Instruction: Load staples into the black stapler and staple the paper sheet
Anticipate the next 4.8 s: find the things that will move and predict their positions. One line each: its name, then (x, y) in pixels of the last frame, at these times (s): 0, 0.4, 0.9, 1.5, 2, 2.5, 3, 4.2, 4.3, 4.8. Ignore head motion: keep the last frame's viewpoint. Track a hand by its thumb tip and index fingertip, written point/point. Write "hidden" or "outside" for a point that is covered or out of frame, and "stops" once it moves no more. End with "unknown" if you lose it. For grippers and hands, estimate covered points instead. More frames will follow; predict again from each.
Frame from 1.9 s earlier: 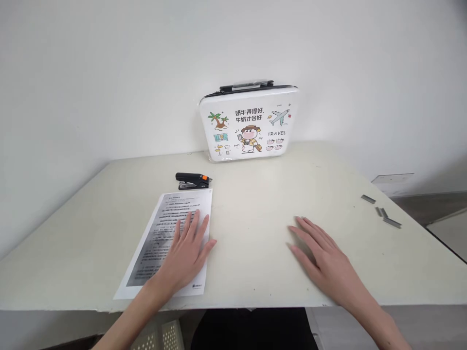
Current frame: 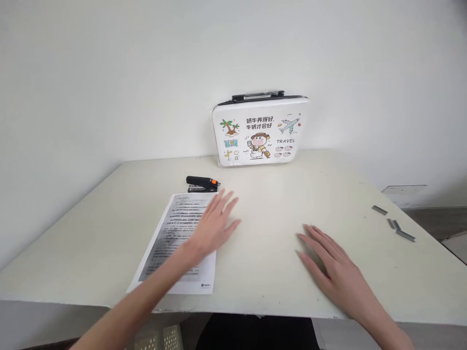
black stapler with orange button: (203, 184) (203, 183) (237, 194) (292, 245) stops
short strip of staples: hidden hidden hidden (222, 180) (222, 180) (222, 180) (220, 182) (260, 244) (262, 243) hidden
left hand: (239, 218)/(239, 198) (204, 184)/(201, 178) (231, 196)/(229, 187) (284, 250)/(286, 235) (271, 249)/(265, 247) (231, 210)/(229, 207) (219, 181)/(218, 183) (261, 246)/(265, 244) (263, 247)/(266, 245) (254, 249)/(256, 246)
right hand: (302, 259)/(298, 235) (302, 257)/(299, 235) (303, 254)/(298, 233) (319, 235)/(305, 230) (317, 238)/(304, 232) (298, 255)/(299, 232) (300, 253)/(299, 232) stops

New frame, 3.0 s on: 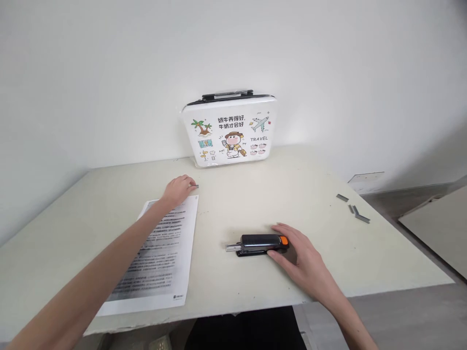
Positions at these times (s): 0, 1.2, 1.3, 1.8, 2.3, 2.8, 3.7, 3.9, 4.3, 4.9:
black stapler with orange button: (263, 244) (262, 245) (262, 245) (262, 244) (263, 244) (264, 245) (262, 246) (262, 241) (257, 235) (242, 236)
printed paper sheet: (153, 251) (153, 251) (153, 251) (153, 251) (153, 251) (153, 251) (190, 293) (199, 299) stops
short strip of staples: (196, 186) (231, 247) (232, 246) hidden hidden hidden hidden hidden hidden hidden
left hand: (196, 185)/(195, 187) (234, 248)/(239, 246) (236, 249)/(240, 247) (228, 252)/(231, 249) (244, 252)/(244, 250) (240, 245)/(240, 236) (220, 223)/(211, 222) (221, 226)/(215, 222) (228, 262)/(236, 240) (232, 272)/(242, 245)
right hand: (272, 250)/(272, 229) (273, 252)/(272, 230) (272, 252)/(272, 230) (274, 250)/(273, 231) (276, 250)/(274, 239) (276, 251)/(274, 239) (273, 252)/(272, 240) (272, 247)/(274, 236) (268, 235)/(269, 225) (239, 208)/(243, 217)

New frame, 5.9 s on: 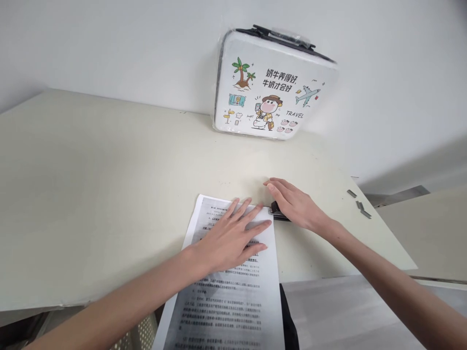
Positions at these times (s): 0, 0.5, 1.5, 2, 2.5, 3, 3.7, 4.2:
black stapler with orange button: (283, 212) (273, 212) (298, 217) (301, 215) stops
printed paper sheet: hidden hidden (213, 246) (205, 239) (212, 229) (209, 222) (209, 224) (205, 219)
right hand: (272, 185)/(264, 192) (267, 192)/(259, 186) (303, 225)/(301, 215) (308, 224)/(302, 216) (309, 223)/(302, 216) (312, 220)/(305, 213) stops

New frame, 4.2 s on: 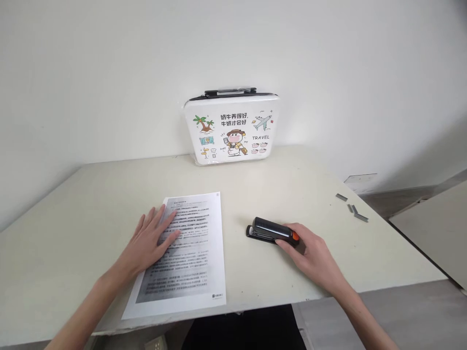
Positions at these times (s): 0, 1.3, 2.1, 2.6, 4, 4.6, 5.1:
black stapler with orange button: (274, 232) (281, 227) (313, 242) (313, 241) (208, 208) (191, 213) (185, 223)
printed paper sheet: (183, 250) (184, 253) (280, 222) (301, 223) stops
left hand: (175, 234)/(174, 213) (167, 248)/(170, 222) (268, 221)/(255, 202) (254, 206)/(253, 197) (164, 196)/(169, 200) (173, 199)/(188, 200) (173, 206)/(183, 202)
right hand: (280, 240)/(279, 232) (286, 235)/(287, 231) (322, 253)/(320, 245) (322, 252)/(322, 246) (225, 199)/(220, 208) (214, 216)/(199, 215) (201, 228)/(189, 232)

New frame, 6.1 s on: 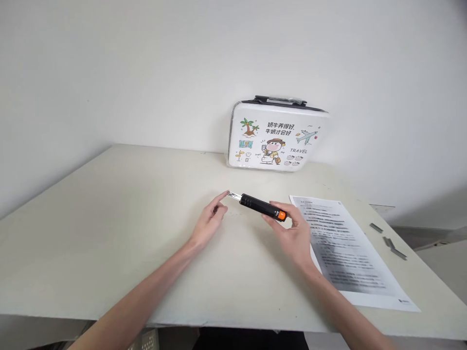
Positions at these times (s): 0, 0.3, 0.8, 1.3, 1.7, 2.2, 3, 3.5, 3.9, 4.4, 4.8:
black stapler with orange button: (261, 207) (246, 196) (210, 178) (211, 171) stops
printed paper sheet: (340, 245) (340, 245) (340, 245) (340, 245) (340, 245) (340, 245) (347, 240) (338, 239) (332, 242) (324, 247) (273, 257)
short strip of staples: (215, 210) (214, 210) (213, 211) (257, 216) (304, 221) (385, 231) stops
left hand: (228, 209)/(231, 195) (227, 207)/(227, 196) (204, 194)/(212, 194) (218, 196)/(230, 194) (225, 194)/(232, 195) (231, 198)/(235, 197) (232, 198)/(231, 199) (230, 198)/(230, 198) (231, 197)/(230, 198) (236, 202)/(235, 205) (248, 227)/(249, 208)
right hand: (267, 216)/(271, 206) (249, 202)/(253, 195) (212, 181)/(216, 175) (219, 210)/(219, 208) (372, 224)/(369, 224) (387, 249)/(378, 242) (336, 254)/(327, 239) (317, 232)/(315, 212) unknown

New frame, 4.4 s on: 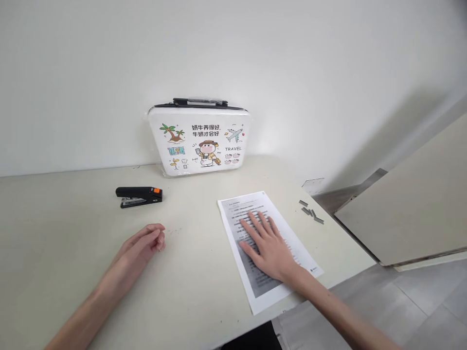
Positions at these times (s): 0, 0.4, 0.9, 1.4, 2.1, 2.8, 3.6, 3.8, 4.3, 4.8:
black stapler with orange button: (139, 196) (139, 196) (139, 196) (139, 196) (139, 196) (141, 197) (143, 196) (160, 196) (232, 241) (239, 244)
printed paper sheet: (263, 246) (211, 279) (172, 293) (121, 303) (107, 294) stops
left hand: (159, 231)/(162, 234) (186, 252)/(188, 228) (183, 265)/(184, 234) (150, 262)/(149, 232) (136, 255)/(121, 224) (142, 199)/(137, 183) (142, 196)/(138, 190) (157, 201)/(152, 193) (230, 245)/(226, 238) (231, 254)/(226, 239)
right hand: (242, 244)/(241, 220) (188, 281)/(190, 243) (217, 317)/(205, 275) (209, 317)/(196, 282) (211, 314)/(198, 283) (213, 310)/(201, 282) (212, 309)/(201, 283) (212, 310)/(199, 284) (259, 242)/(252, 231) (258, 229)/(248, 227)

